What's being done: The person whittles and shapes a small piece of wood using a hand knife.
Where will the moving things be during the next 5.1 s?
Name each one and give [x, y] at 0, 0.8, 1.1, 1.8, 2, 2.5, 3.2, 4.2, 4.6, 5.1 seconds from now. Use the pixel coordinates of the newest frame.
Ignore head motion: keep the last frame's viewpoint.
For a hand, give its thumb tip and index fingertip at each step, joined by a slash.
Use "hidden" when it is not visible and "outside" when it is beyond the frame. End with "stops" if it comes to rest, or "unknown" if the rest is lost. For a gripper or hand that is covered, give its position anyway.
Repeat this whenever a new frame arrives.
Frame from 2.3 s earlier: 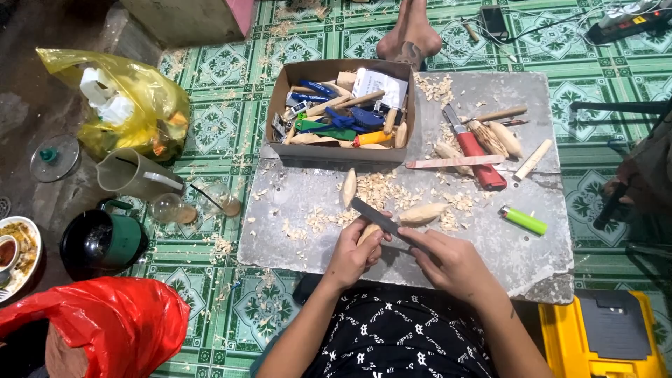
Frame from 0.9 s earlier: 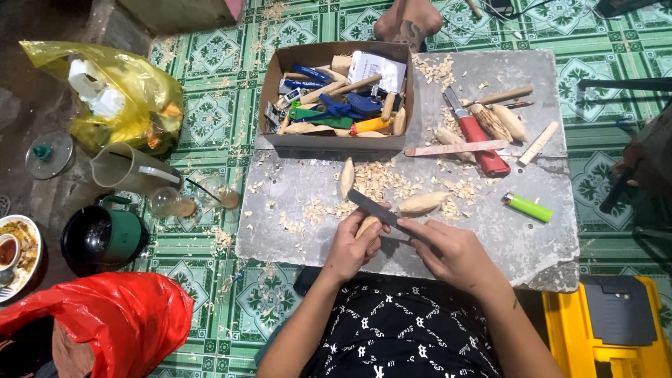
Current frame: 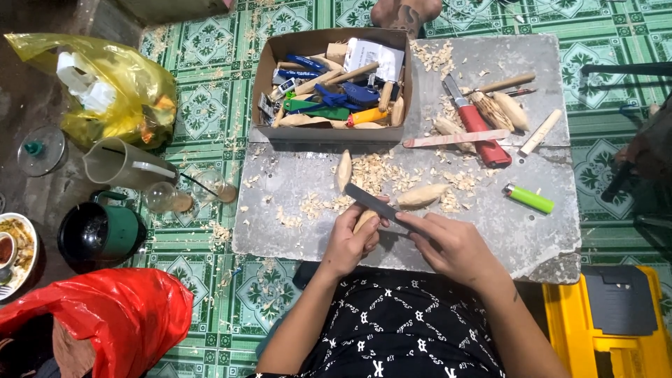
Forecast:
left hand: [377, 217]/[387, 202] [378, 217]/[387, 203] [378, 218]/[387, 203] [378, 218]/[387, 202] [378, 218]/[387, 203] [378, 218]/[386, 203] [378, 217]/[387, 202] [379, 216]/[388, 212] [387, 219]/[392, 228] [380, 215]/[388, 220]

